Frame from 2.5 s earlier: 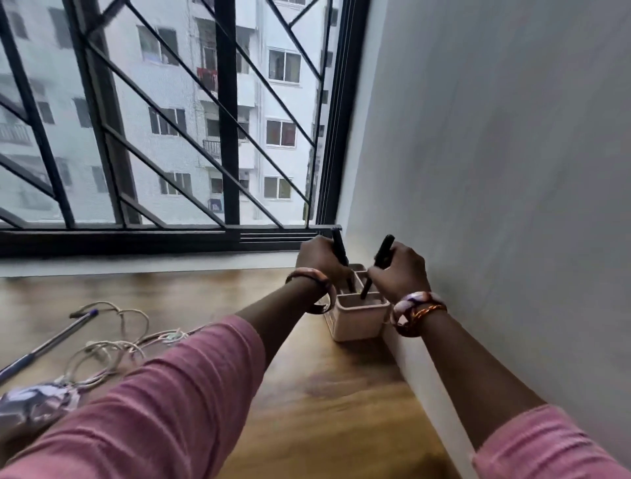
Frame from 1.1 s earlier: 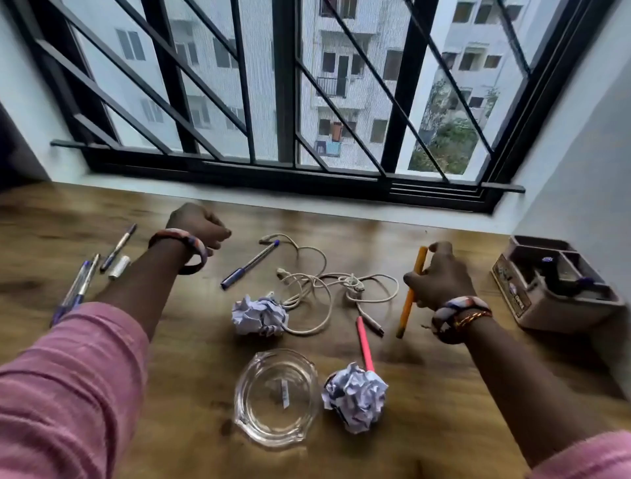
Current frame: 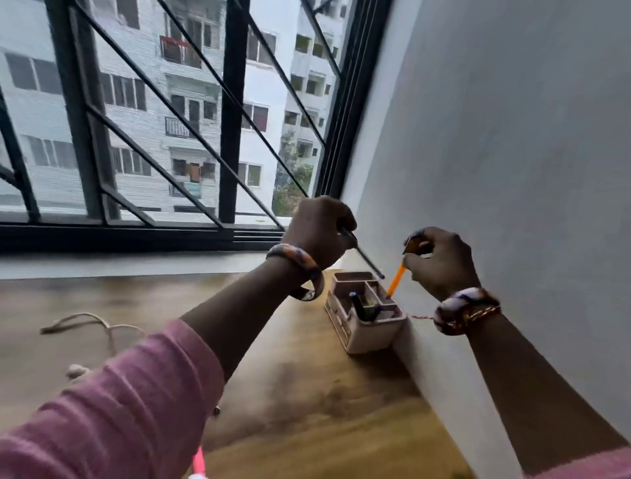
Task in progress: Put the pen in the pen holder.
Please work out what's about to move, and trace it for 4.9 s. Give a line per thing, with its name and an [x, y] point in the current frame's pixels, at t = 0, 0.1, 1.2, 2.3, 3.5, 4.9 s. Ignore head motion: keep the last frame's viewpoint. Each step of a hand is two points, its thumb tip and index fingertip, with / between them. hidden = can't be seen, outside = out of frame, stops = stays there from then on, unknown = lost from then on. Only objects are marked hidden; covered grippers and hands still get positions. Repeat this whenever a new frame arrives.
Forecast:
blue-capped grey pen: [363, 256] [377, 270] hidden hidden hidden hidden
clear ballpoint pen: hidden hidden hidden outside [346, 259] hidden
left hand: [350, 237]/[352, 229] [370, 249]/[375, 240] outside outside [329, 251]/[323, 246] unknown
right hand: [407, 255]/[402, 247] [413, 264]/[406, 257] outside outside [355, 240]/[355, 237] outside

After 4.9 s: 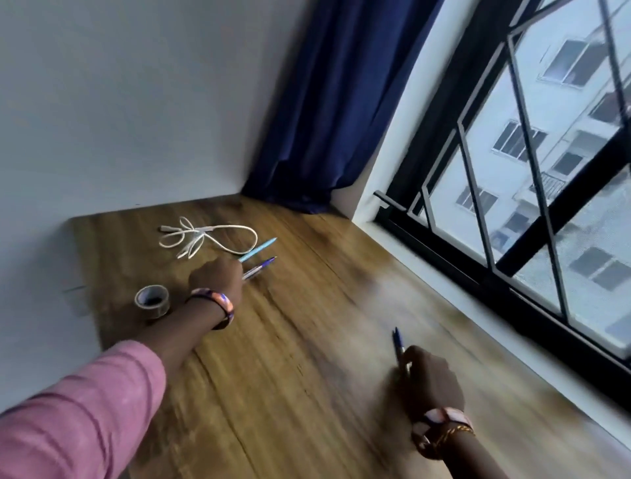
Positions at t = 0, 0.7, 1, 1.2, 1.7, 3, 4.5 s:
dark blue pen: [399, 351] outside hidden hidden hidden hidden hidden
clear pen with blue ends: [252, 272] outside hidden hidden hidden hidden hidden
left hand: [227, 272]/[231, 268] outside outside unknown
right hand: [406, 366]/[403, 355] outside unknown

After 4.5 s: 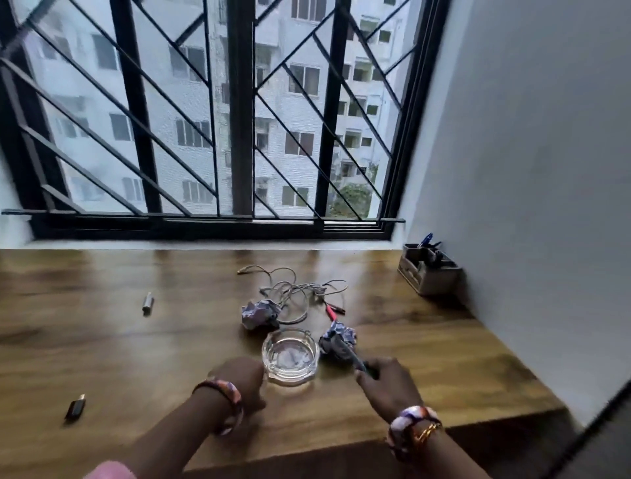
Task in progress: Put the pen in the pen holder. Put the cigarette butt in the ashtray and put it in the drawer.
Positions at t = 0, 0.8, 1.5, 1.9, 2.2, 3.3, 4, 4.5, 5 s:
light blue pen: [352, 357] [430, 250] [420, 231] hidden hidden hidden hidden hidden hidden
pink pen: [331, 314] [381, 285] [414, 231] [414, 238] [414, 244] stops
small white cylinder: [148, 303] [148, 303] [148, 303] [148, 303] [148, 303] [148, 303] [155, 329] [302, 355] [285, 352]
crumpled paper ball: [260, 314] [260, 314] [260, 314] [260, 314] [260, 314] [260, 314] [260, 314] [275, 308] [219, 295]
left hand: [265, 399]/[257, 385] [367, 281]/[371, 284] [413, 228]/[414, 224] [380, 240]/[381, 239] [294, 283]/[286, 288] outside [123, 362]/[142, 348] [263, 335]/[282, 303] [220, 297]/[218, 277]
right hand: [353, 370]/[356, 380] [427, 253]/[425, 249] [425, 223]/[427, 220] [401, 232]/[401, 226] [338, 298]/[334, 287] [138, 441]/[151, 434] [149, 332]/[152, 330] [292, 350]/[292, 352] [288, 342]/[287, 343]

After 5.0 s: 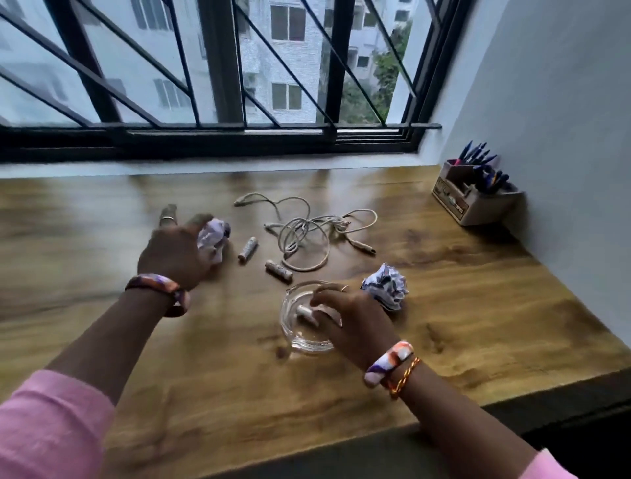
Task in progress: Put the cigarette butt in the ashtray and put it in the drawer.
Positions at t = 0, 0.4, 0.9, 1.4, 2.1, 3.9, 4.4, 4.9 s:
small white cylinder: [247, 250] [244, 246] [239, 240] [268, 277] [310, 330] hidden hidden hidden
small white cylinder: [279, 271] [279, 271] [279, 271] [307, 267] [324, 313] hidden hidden hidden
crumpled paper ball: [385, 286] [393, 264] [406, 258] stops
left hand: [215, 246]/[209, 217] [258, 255]/[267, 226] [231, 253]/[241, 248] [292, 308]/[296, 314] [302, 306]/[314, 306] outside unknown
right hand: [312, 308]/[310, 303] [388, 266]/[383, 255] [271, 267]/[272, 252] [311, 264]/[323, 268] [321, 293]/[317, 288] outside unknown

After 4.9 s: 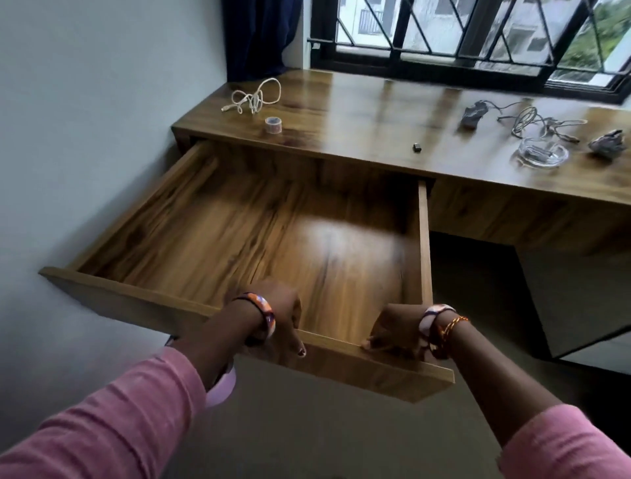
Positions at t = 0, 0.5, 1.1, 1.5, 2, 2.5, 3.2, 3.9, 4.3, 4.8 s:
glass ashtray: [542, 153] [542, 153] [542, 153] [542, 153] [527, 163] [457, 173] [348, 331] [341, 355] stops
small white cylinder: [544, 150] [544, 150] [544, 150] [544, 150] [531, 155] [474, 163] [372, 315] [381, 332] hidden hidden
small white cylinder: hidden hidden hidden [553, 145] [528, 160] [475, 169] [371, 321] [379, 340] hidden hidden
small white cylinder: hidden hidden hidden [562, 137] [539, 147] [481, 154] [378, 307] [381, 325] hidden hidden
wooden drawer: [266, 257] [258, 257] [291, 246] stops
small black USB adapter: [417, 148] [417, 148] [417, 148] [417, 148] [417, 148] [417, 148] [417, 148] [417, 148] [417, 148] [390, 165]
left hand: [304, 350]/[289, 328] [302, 353]/[282, 336] [524, 199]/[522, 201] [538, 153]/[536, 158] [524, 144]/[508, 146] [468, 147]/[448, 159] [350, 295]/[339, 301] [361, 284]/[347, 279] [464, 179]/[452, 175] [420, 144]/[411, 145]
right hand: [359, 342]/[375, 350] [360, 347]/[382, 357] [525, 211]/[521, 220] [565, 157]/[563, 158] [548, 151]/[542, 150] [482, 157]/[472, 154] [396, 263]/[390, 267] [436, 244]/[412, 223] [494, 192]/[474, 170] [475, 159]/[457, 148]

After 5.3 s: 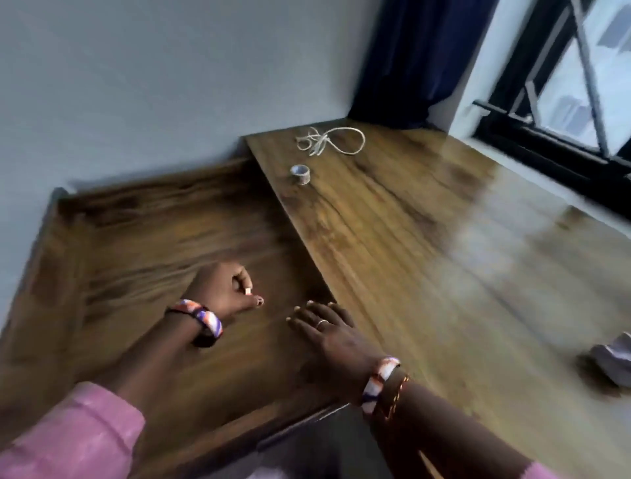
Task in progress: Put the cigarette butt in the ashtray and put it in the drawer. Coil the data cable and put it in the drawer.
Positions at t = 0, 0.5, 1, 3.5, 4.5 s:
left hand: [260, 300]/[250, 295] [147, 432]/[152, 420] [473, 408]/[475, 383] unknown
right hand: [292, 391]/[298, 340] [220, 421]/[198, 367] [521, 453]/[519, 378] unknown

